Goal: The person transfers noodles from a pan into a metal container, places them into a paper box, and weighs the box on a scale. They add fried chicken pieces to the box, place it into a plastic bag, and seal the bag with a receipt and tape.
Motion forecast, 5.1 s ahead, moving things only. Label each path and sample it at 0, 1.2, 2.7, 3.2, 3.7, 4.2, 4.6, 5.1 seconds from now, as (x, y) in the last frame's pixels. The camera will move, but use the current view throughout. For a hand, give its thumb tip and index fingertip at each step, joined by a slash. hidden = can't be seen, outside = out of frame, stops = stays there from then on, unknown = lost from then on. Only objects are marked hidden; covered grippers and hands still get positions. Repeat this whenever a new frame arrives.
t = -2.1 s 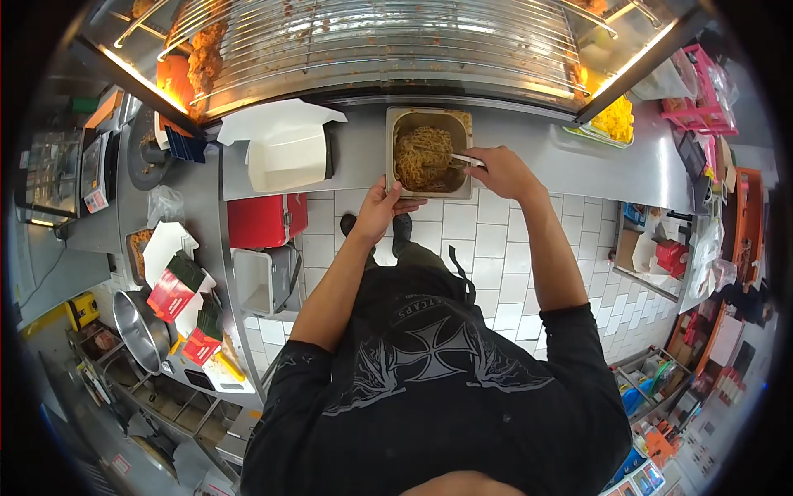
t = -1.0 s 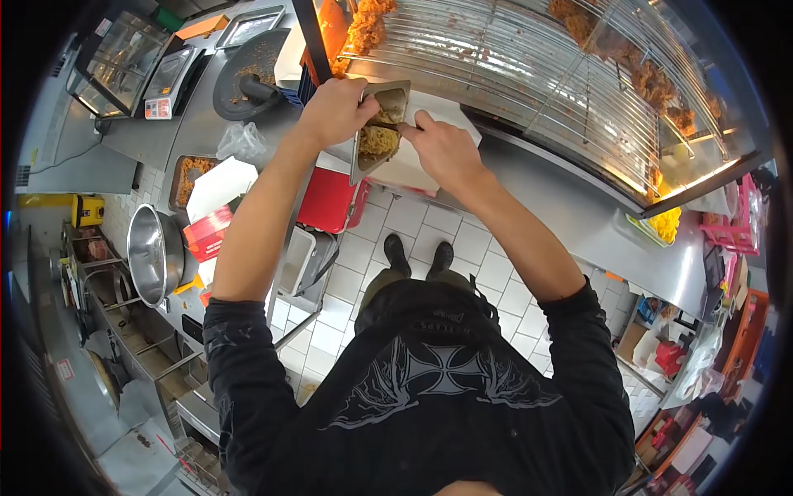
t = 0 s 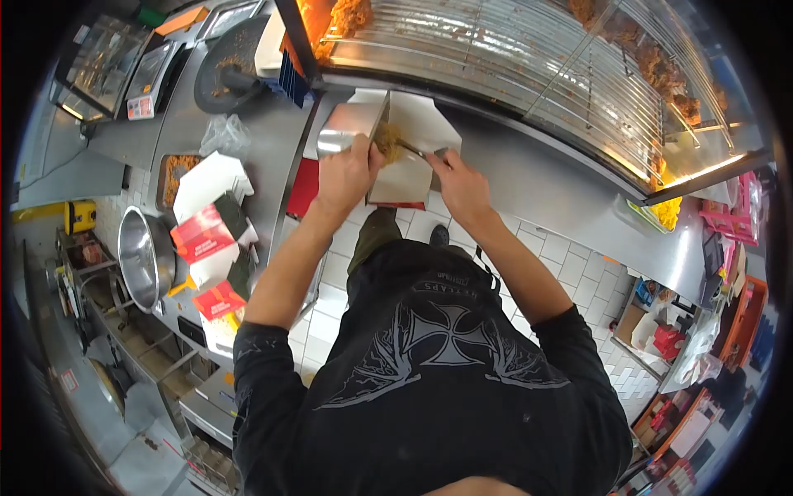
square metal container: (353, 126) (324, 100) (269, 138) stops
metal tongs: (414, 150) (381, 137) (282, 137) (282, 137) (282, 137) (282, 137) (282, 137) hidden
paper takeout box: (406, 159) (406, 159) (406, 159) (406, 159) (406, 159) (406, 159) (385, 141) (350, 307)
portion of noodles: (388, 143) (372, 144) (372, 144) (372, 144) (372, 144) (372, 144) (372, 148) (334, 319)
left hand: (375, 148)/(363, 153) (325, 129)/(309, 132) (226, 118)/(215, 125) (248, 151)/(249, 131) (437, 185)/(436, 169) (491, 231)/(484, 224) (351, 170)/(344, 170) (292, 336)/(295, 319)
right hand: (447, 177)/(432, 158) (407, 156)/(392, 136) (274, 165)/(274, 152) (271, 130)/(263, 121) (472, 122)/(448, 95) (499, 151)/(461, 142) (417, 174)/(415, 171) (413, 312)/(399, 308)

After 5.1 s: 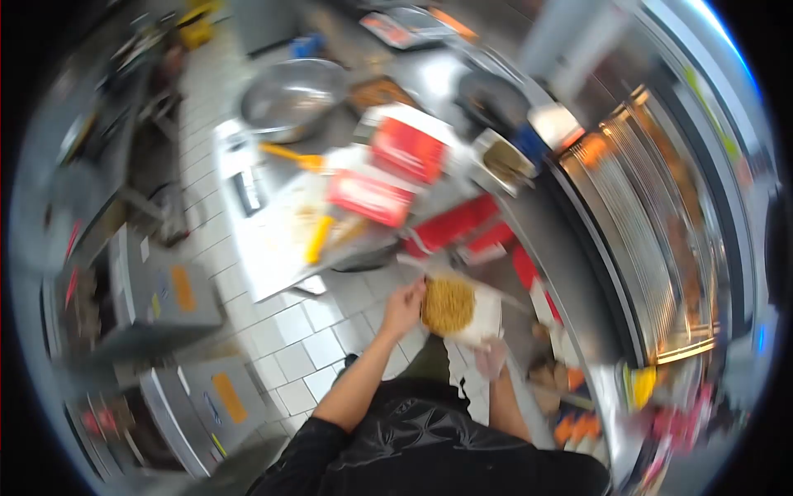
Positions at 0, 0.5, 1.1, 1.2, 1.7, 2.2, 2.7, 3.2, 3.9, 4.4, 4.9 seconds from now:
paper takeout box: (461, 308) (207, 275) (142, 180) (146, 169) (216, 71) (278, 26) (379, 9) (411, 14) stops
portion of noodles: (447, 305) (200, 282) (140, 187) (144, 175) (209, 75) (273, 27) (373, 10) (407, 10) stops
left hand: (421, 285)/(421, 278) (173, 273)/(178, 271) (127, 199)/(135, 194) (132, 185)/(142, 182) (198, 71)/(211, 72) (254, 33)/(263, 33) (290, 21)/(294, 25) (358, 10)/(365, 9) outside outside outside
right hand: (490, 348)/(485, 337) (247, 282)/(245, 266) (160, 169)/(168, 177) (161, 156)/(172, 163) (210, 75)/(227, 79) (270, 23)/(281, 22) (362, 4)/(370, 5) (399, 35)/(404, 43) (405, 44)/(410, 52) (405, 45)/(410, 52) outside

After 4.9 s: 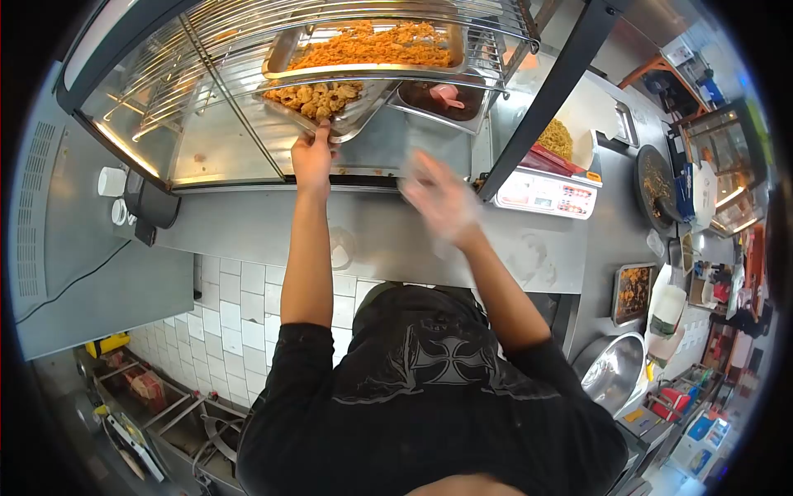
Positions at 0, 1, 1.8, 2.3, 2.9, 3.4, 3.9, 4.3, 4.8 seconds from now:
metal tray of fried chicken pieces: (322, 104) (289, 122) stops
handful of fried chicken pieces: hidden hidden (288, 113) (490, 187) (579, 140) stops
fried chicken piece: hidden hidden hidden hidden hidden hidden hidden (329, 117) (462, 192)
left hand: (322, 124)/(326, 131) (361, 157)/(363, 162) (341, 255)/(343, 257) (409, 290)/(408, 292) (422, 293)/(419, 295) (364, 339)/(365, 335) (324, 326)/(327, 324) (309, 313)/(312, 314) (243, 225)/(248, 228)
right hand: (425, 181)/(434, 159) (270, 133)/(274, 99) (288, 128)/(283, 118) (513, 204)/(505, 183) (590, 145)/(590, 136) (446, 217)/(443, 202) (301, 125)/(302, 124) (316, 119)/(320, 115) (480, 193)/(483, 187)

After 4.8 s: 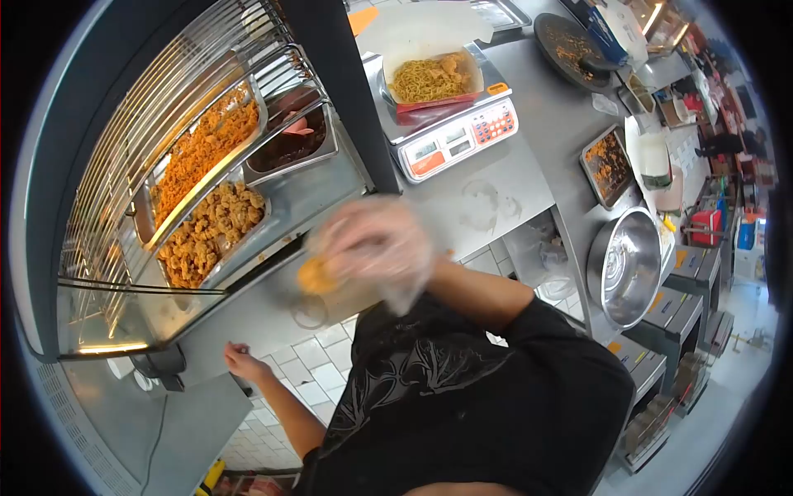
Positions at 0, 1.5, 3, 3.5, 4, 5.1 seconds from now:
paper takeout box: (430, 74) (507, 146) (683, 354) (708, 280) (716, 217) (682, 69)
portion of noodles: (421, 81) (488, 136) (676, 350) (703, 281) (712, 218) (680, 70)
sliding glass door: (130, 316) (304, 193) hidden hidden hidden hidden
handful of fried chicken pieces: (455, 67) (520, 166) (681, 363) (707, 283) (714, 222) (681, 71)
fried chicken piece: (317, 275) (518, 143) (684, 349) (708, 276) (716, 214) (682, 66)
left hand: (228, 345)/(233, 343) (388, 220)/(338, 200) (681, 343)/(680, 335) (701, 272)/(699, 271) (710, 210)/(706, 210) (683, 68)/(679, 68)
right hand: (336, 261)/(335, 254) (522, 189)/(525, 168) (689, 376)/(692, 373) (714, 289)/(711, 280) (724, 227)/(718, 220) (710, 111)/(706, 110)

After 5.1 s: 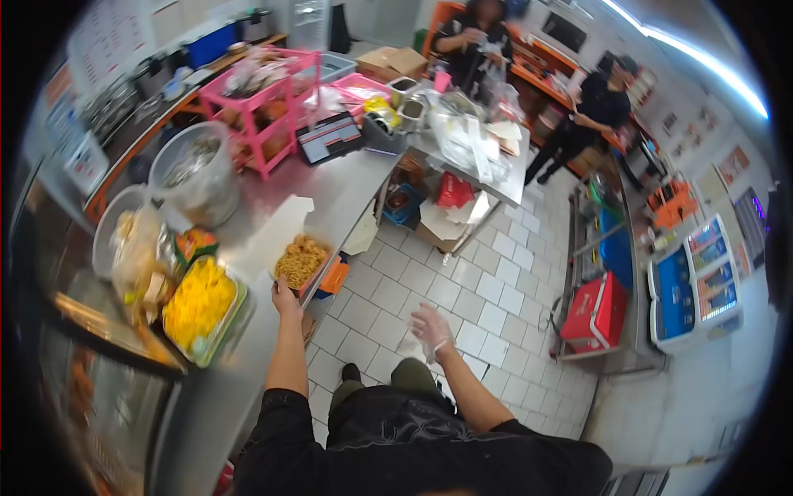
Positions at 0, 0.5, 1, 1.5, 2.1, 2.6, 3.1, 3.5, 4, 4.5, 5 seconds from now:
paper takeout box: (297, 258) (297, 220) stops
portion of noodles: (296, 267) (297, 226) stops
handful of fried chicken pieces: (312, 250) (309, 217) stops
fried chicken piece: (301, 243) (298, 204) stops
long paper receipt: (477, 146) (477, 146) (477, 146) (478, 165) (434, 115) (348, 162) (352, 180) (334, 188) stops
left hand: (283, 275)/(284, 274) (349, 216)/(351, 212) (200, 203)/(192, 212) (262, 135)/(251, 137) (409, 142)/(403, 137) (342, 153)/(329, 153) (339, 173)/(322, 173) (329, 178)/(311, 180) stops
right hand: (423, 310)/(422, 302) (359, 178)/(372, 167) (380, 173)/(371, 174) (478, 147)/(484, 147) (433, 118)/(436, 110) (347, 150)/(342, 144) (345, 144)/(335, 135) (338, 153)/(325, 147) (337, 151)/(324, 145) (337, 154)/(324, 149) (337, 145)/(327, 134)

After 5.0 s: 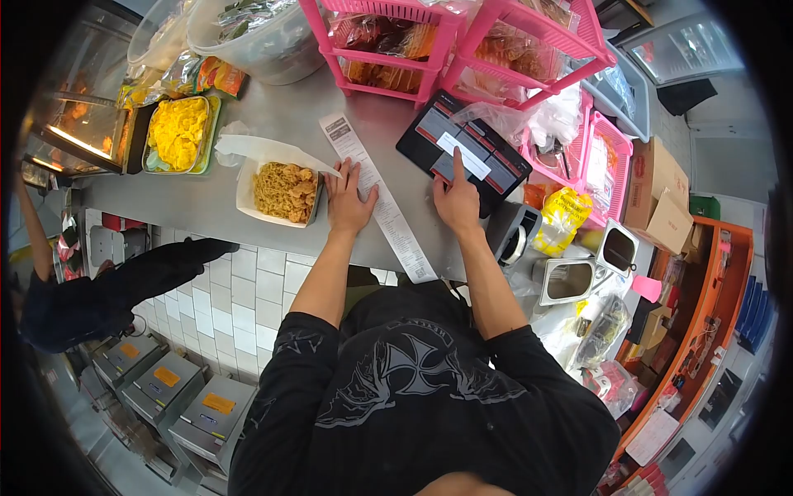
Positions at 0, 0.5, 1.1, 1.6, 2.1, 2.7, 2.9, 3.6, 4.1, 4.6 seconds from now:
purple pen: hidden hidden hidden hidden hidden (451, 244) (436, 247) (386, 166) (400, 167) (370, 162)
right hand: (439, 182)/(462, 152) (453, 196)/(483, 176) (422, 176)/(443, 144) (421, 187)/(442, 156) (415, 186)/(425, 160) (456, 248)/(460, 235) (442, 233)/(442, 221) (366, 165)/(367, 165) (372, 174)/(375, 173) (366, 178)/(382, 176)

